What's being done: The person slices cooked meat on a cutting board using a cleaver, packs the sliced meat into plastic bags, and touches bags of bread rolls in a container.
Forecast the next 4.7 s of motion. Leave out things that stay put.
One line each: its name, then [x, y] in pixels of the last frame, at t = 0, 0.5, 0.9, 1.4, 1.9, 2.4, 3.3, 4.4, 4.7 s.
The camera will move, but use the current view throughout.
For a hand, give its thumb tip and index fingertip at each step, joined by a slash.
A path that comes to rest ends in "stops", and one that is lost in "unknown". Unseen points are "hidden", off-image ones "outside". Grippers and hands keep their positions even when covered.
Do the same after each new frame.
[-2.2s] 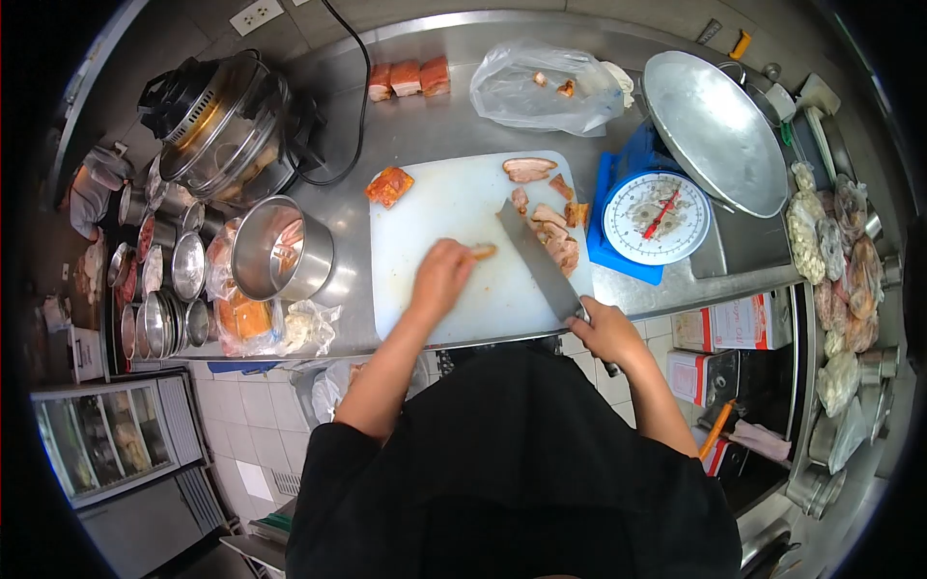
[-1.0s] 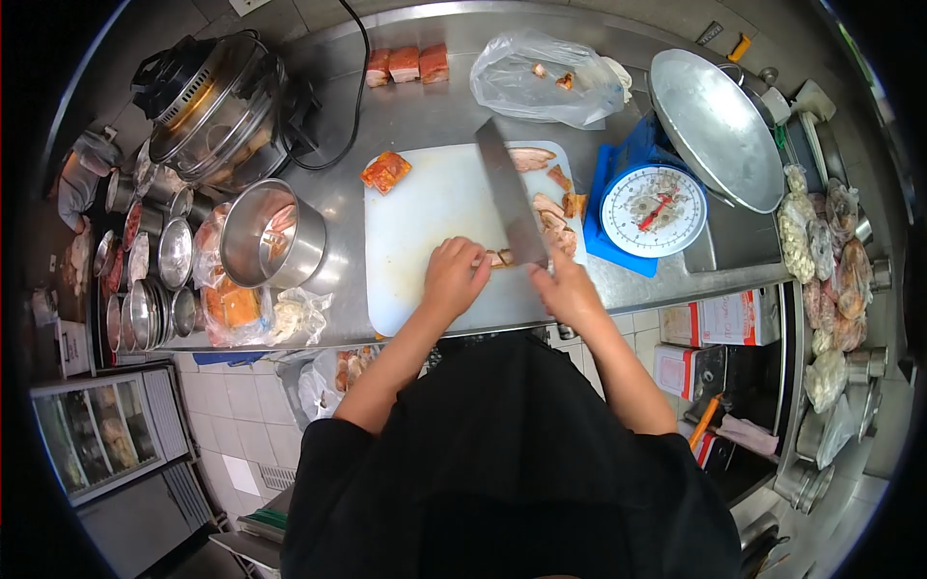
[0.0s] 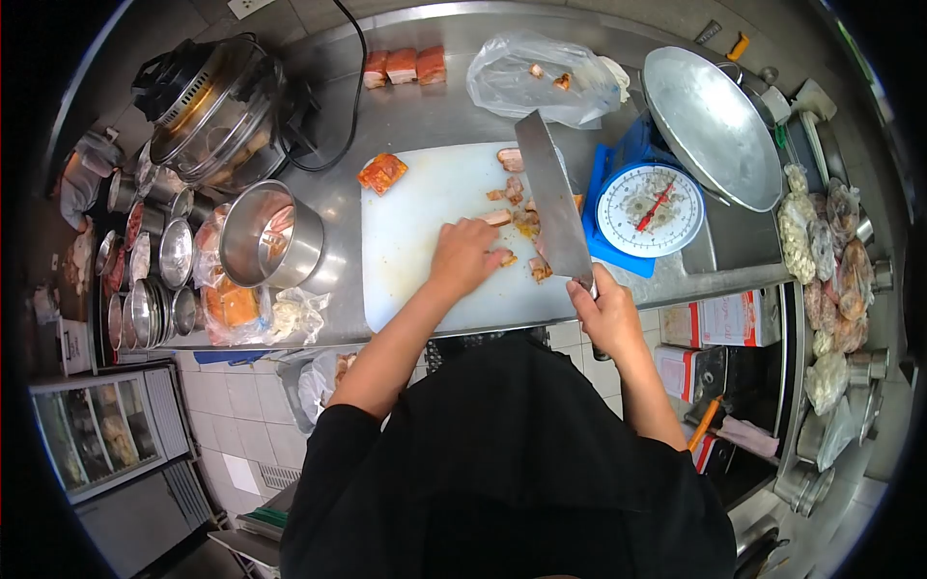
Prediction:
steel cleaver: [555, 206] [620, 248] [616, 278] [626, 261] [568, 243] [469, 240] [458, 235] [538, 271] [550, 287]
thin browned meat strip: [501, 259] [477, 197] [529, 73] [517, 74] stops
small browned meat scrap: [556, 177] [556, 177] [556, 177] [555, 173] [486, 276] [484, 271] [481, 271] [487, 248] [482, 244]
left hand: [497, 245]/[491, 234] [499, 189]/[492, 197] [542, 36]/[523, 47] [554, 179]/[562, 172] [472, 278]/[484, 267] [467, 262]/[466, 258] [467, 262]/[468, 258] [483, 255]/[481, 245] [477, 251]/[474, 241]
right hand: [571, 283]/[582, 284] [615, 313]/[616, 317] [616, 344]/[619, 351] [626, 330]/[627, 333] [586, 311]/[592, 307] [510, 280]/[518, 270] [496, 278]/[504, 269] [567, 322]/[565, 319] [583, 332]/[582, 330]

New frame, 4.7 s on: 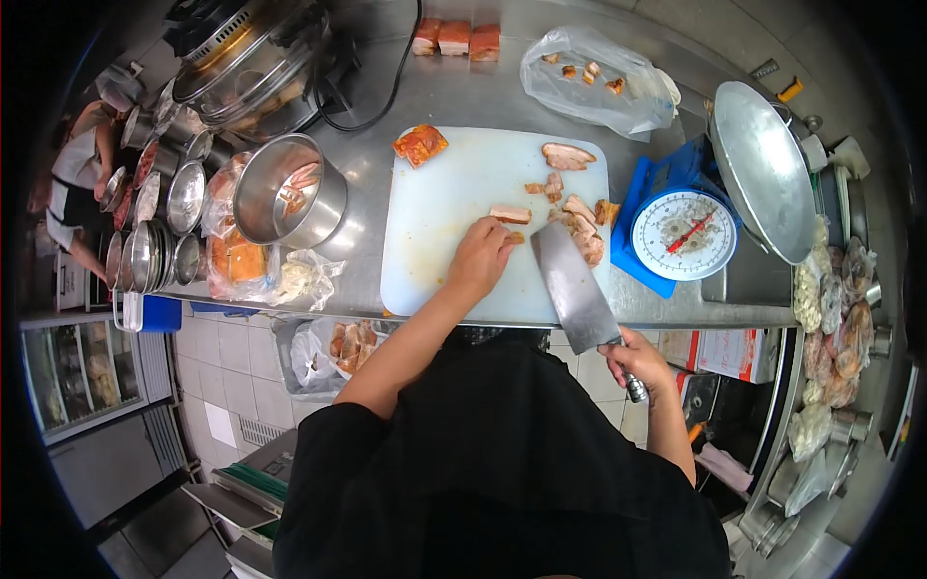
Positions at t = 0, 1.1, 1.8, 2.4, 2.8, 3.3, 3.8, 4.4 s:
steel cleaver: [577, 294] [617, 236] [657, 280] [661, 279] [653, 284] [540, 274] [570, 264] [574, 276]
large roast pork slice: [566, 156] [566, 156] [566, 156] [577, 160] [568, 152] [506, 179] [496, 247] [507, 229]
left hand: [509, 244]/[508, 233] [506, 203]/[508, 189] [561, 200]/[570, 175] [562, 179]/[563, 159] [567, 153]/[563, 152] [497, 168]/[496, 174] [484, 236]/[490, 230] [486, 218]/[490, 205]
right hand: [602, 345]/[600, 342] [625, 317]/[629, 311] [657, 349]/[656, 351] [658, 349]/[657, 349] [653, 353]/[652, 353] [576, 322]/[584, 315] [588, 318]/[596, 320] [594, 333]/[599, 333]

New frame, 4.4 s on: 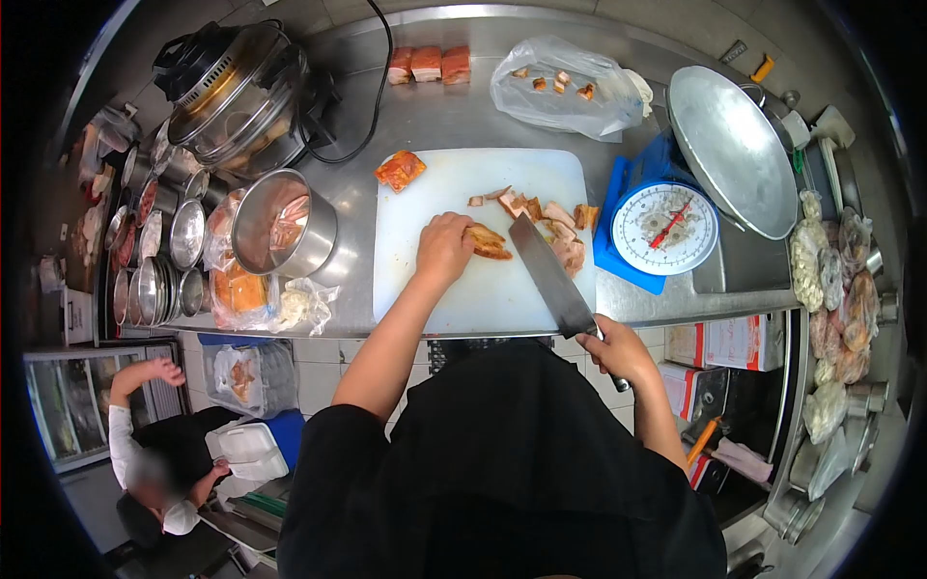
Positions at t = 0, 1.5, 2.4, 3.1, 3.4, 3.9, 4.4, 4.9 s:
steel cleaver: [555, 281] [517, 273] [596, 255] [565, 264] [566, 268] [534, 246] [567, 227] [557, 274]
large roast pork slice: [487, 242] [487, 252] [491, 258] [491, 258] [491, 258] [491, 258] [493, 260] [490, 266]
pale pork strip with skin: [497, 194] [497, 194] hidden [503, 226] [501, 224] [507, 215] [511, 211] hidden
left hand: [466, 234]/[469, 221] [464, 265]/[461, 261] [529, 221]/[536, 200] [498, 214]/[501, 199] [477, 225]/[482, 210] [494, 225]/[494, 215] [516, 216]/[504, 186] [507, 272]/[504, 242]
right hand: [579, 334]/[586, 334] [555, 317]/[566, 315] [604, 317]/[602, 326] [580, 321]/[585, 330] [581, 326]/[591, 331] [555, 288]/[565, 287] [573, 282]/[573, 289] [570, 319]/[569, 330]

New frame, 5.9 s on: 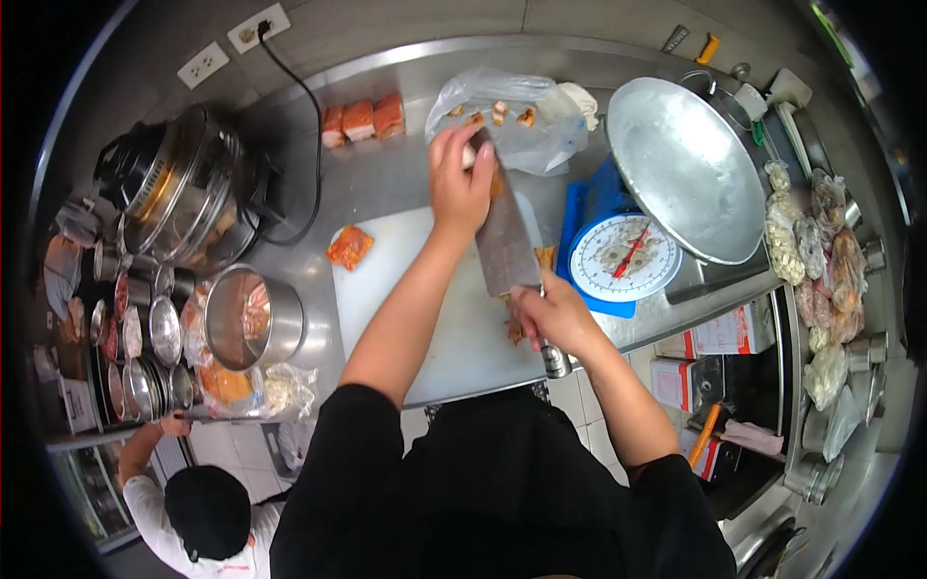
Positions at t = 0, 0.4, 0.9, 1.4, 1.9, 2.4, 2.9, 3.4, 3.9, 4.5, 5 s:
steel cleaver: [504, 232] [534, 320] [488, 347] [483, 356] [488, 349] [508, 327] [507, 326] [488, 299] [460, 287] [456, 277] [455, 290]
large roast pork slice: [491, 177] [494, 118] stops
pale lean meat slice: [525, 311] [528, 311] [532, 311] [517, 307] [492, 288] [436, 327] [445, 324] [453, 321] [469, 314] stops
left hand: [489, 147]/[474, 126] [495, 94]/[488, 97] [536, 316]/[543, 302] [514, 315]/[510, 292] [496, 288]/[484, 281] [436, 331]/[422, 311] [434, 341]/[433, 326] [439, 339]/[440, 325] [452, 327]/[453, 317] stops
right hand: [515, 287]/[513, 291] [572, 373]/[571, 368] [530, 383]/[535, 371] [532, 384]/[530, 374] [533, 377]/[534, 366] [545, 381]/[552, 361] [545, 383]/[552, 362] [522, 351]/[527, 324] [502, 329]/[506, 308] [494, 322]/[500, 302] [486, 343]/[492, 318]

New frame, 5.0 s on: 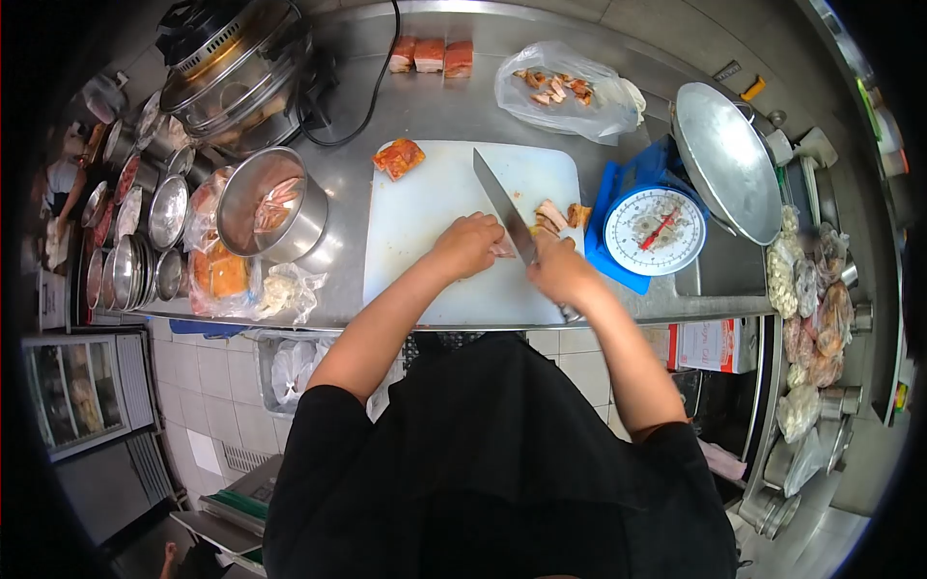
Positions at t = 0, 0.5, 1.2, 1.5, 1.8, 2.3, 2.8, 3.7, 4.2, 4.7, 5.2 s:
steel cleaver: [507, 211] [501, 204] [580, 194] [581, 233] [540, 259] [580, 268] [615, 269] [471, 265] [423, 226] [644, 261] [607, 254]
pale lean meat slice: [503, 248] [499, 246] [514, 238] [514, 238] [514, 238] [514, 238] [510, 239] [427, 233] [286, 190] [280, 204] [280, 204]
left hand: [487, 251]/[494, 241] [488, 253]/[493, 241] [481, 244]/[479, 229] [485, 241]/[481, 225] [469, 229]/[466, 220] [564, 82]/[548, 73] [536, 244]/[535, 225] [436, 225]/[431, 212] [293, 187]/[289, 178] [573, 247]/[561, 240] [514, 234]/[511, 235]
right hand: [527, 267]/[533, 249] [528, 255]/[534, 235] [591, 266]/[591, 257] [594, 304]/[593, 295] [562, 321]/[559, 312] [594, 339]/[592, 330] [624, 342]/[623, 333] [511, 318]/[505, 310] [476, 286]/[477, 268] [650, 345]/[655, 335] [618, 326]/[619, 322]

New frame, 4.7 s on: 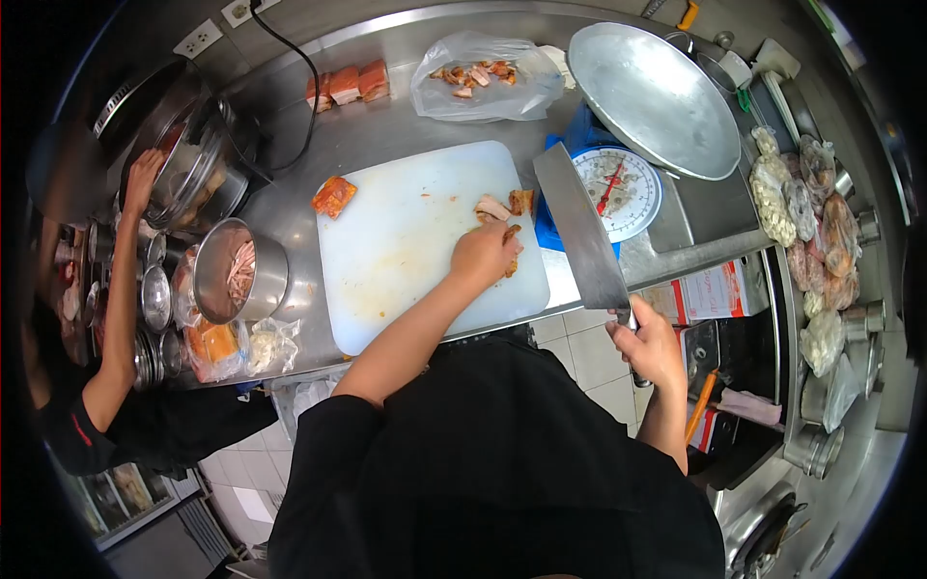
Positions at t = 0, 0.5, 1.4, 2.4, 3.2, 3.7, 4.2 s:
steel cleaver: [584, 234] [542, 237] [570, 248] [406, 246] [583, 232] [528, 229] [508, 212]
golden roast pork chunk: [521, 201] [521, 201] [521, 201] [521, 201] [524, 201] [438, 244] [415, 253]
short pork slice with browned skin: [494, 207] [494, 207] [485, 199] [420, 277] stops
left hand: [517, 237]/[504, 232] [448, 242]/[449, 242] [473, 192]/[476, 187] [381, 281]/[377, 282] [518, 202]/[509, 189] [433, 239]/[422, 241] [406, 248]/[398, 254]
right hand: [611, 324]/[617, 311] [572, 311]/[574, 305] [590, 322]/[591, 309] [442, 290]/[448, 273] [601, 319]/[610, 306] [562, 304]/[569, 287] [533, 274]/[537, 257]

